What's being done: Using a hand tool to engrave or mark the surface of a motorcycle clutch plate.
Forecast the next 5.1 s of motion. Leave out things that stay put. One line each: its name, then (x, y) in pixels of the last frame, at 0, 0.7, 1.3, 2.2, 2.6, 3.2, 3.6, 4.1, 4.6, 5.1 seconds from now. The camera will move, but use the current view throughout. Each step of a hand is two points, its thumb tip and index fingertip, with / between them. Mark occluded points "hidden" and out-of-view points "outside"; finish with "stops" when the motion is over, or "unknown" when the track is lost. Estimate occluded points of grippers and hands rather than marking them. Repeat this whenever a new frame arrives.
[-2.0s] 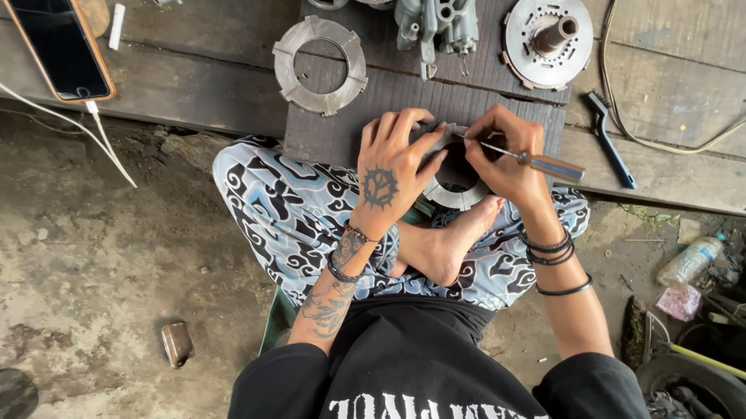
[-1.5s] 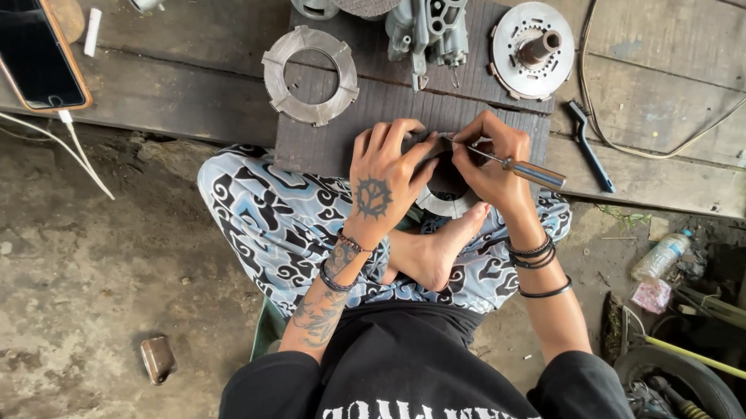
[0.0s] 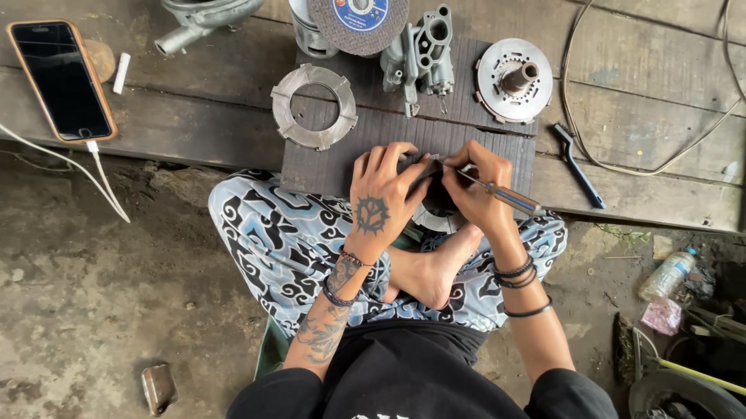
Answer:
screwdriver with striped handle: (492, 189) (486, 187) (481, 190) (487, 205) (485, 199) (485, 206) (486, 197) stops

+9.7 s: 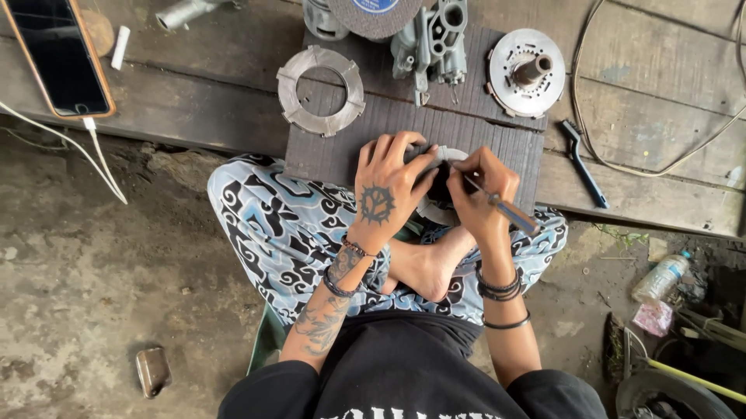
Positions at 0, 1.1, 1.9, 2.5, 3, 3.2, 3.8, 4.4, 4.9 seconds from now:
ring-shaped metal clutch plate: (442, 186) (451, 183) (460, 200) stops
screwdriver with striped handle: (494, 199) (548, 216) (512, 203) (510, 217) (507, 207) (508, 210) (508, 215) (506, 213) (508, 209)
left hand: (436, 162)/(434, 152) (438, 213)/(434, 234) (437, 210)/(432, 238) (432, 202)/(422, 243) (435, 193)/(426, 234) (430, 191)/(435, 234) (439, 193)/(428, 229) (436, 197)/(436, 225) (436, 196)/(442, 231)
right hand: (458, 164)/(461, 168) (523, 174)/(523, 183) (480, 175)/(477, 174) (477, 186)/(473, 185) (473, 176)/(470, 175) stops

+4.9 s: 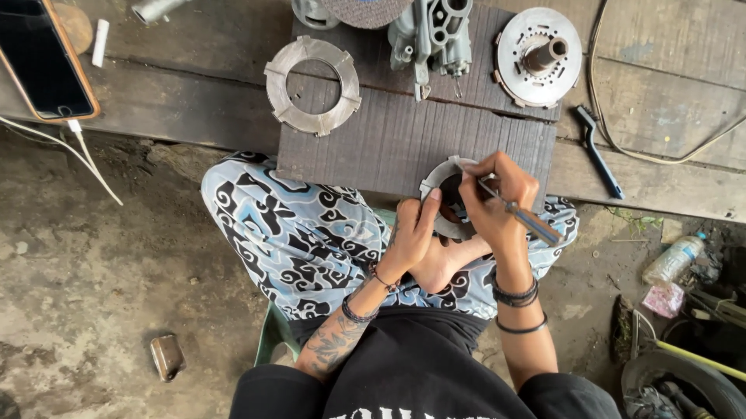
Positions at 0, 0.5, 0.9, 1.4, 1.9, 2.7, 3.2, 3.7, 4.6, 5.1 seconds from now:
left hand: (436, 191)/(443, 227) (439, 189)/(437, 225) (439, 187)/(425, 226) (436, 188)/(421, 227) (435, 192)/(422, 228) (439, 188)/(436, 227) (438, 191)/(433, 224) (439, 196)/(436, 223) (439, 191)/(434, 222) (443, 189)/(432, 228)

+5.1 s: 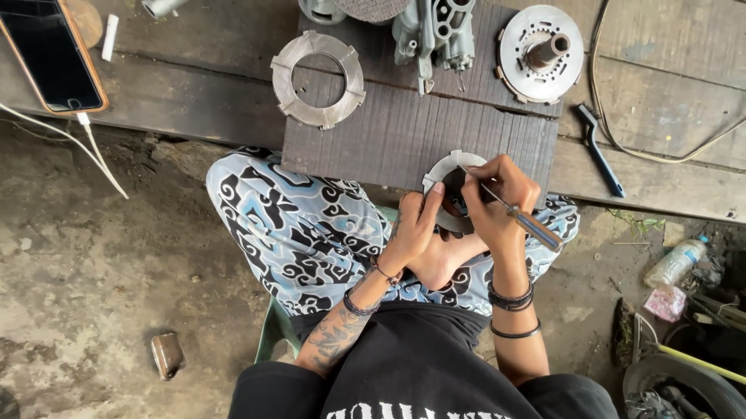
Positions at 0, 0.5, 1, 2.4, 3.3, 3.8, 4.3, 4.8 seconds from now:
screwdriver with striped handle: (513, 211) (513, 198) (512, 213) (511, 211) (510, 195) (507, 219) (545, 200) (574, 197)
left hand: (445, 185)/(434, 224) (441, 187)/(433, 225) (442, 184)/(440, 225) (443, 189)/(439, 222) (442, 186)/(436, 224) (441, 185)/(436, 220) (440, 183)/(434, 223) (443, 208)/(435, 235)
right hand: (476, 172)/(477, 173) (475, 165)/(475, 168) (476, 173)/(476, 176) (476, 169)/(474, 172) (474, 163)/(472, 165) (473, 179)/(472, 182) (497, 159)/(502, 163) (552, 169)/(522, 178)

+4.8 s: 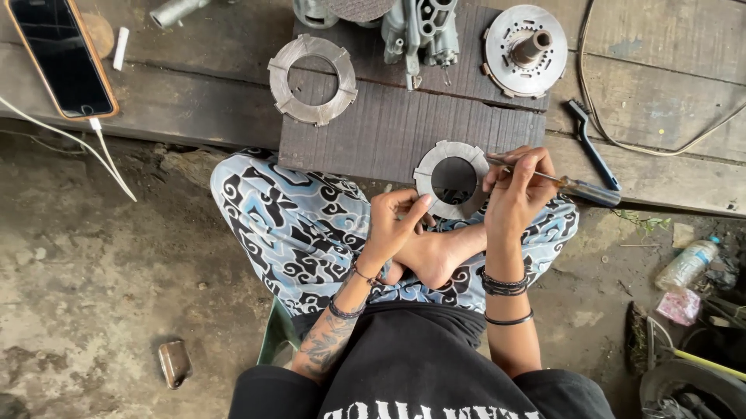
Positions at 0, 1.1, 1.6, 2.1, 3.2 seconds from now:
ring-shaped metal clutch plate: (453, 180) (432, 146) (426, 140) (426, 140) (428, 146)
screwdriver with striped handle: (559, 182) (545, 170) (513, 104) (514, 115) (507, 127)
left hand: (432, 197)/(427, 224) (401, 135)/(387, 171) (398, 145)/(372, 155) (420, 159)/(420, 100) (422, 170)/(425, 112)
right hand: (536, 155)/(510, 166) (508, 148)/(487, 142) (463, 117)/(460, 111) (450, 111)/(462, 107) (460, 112)/(458, 106)

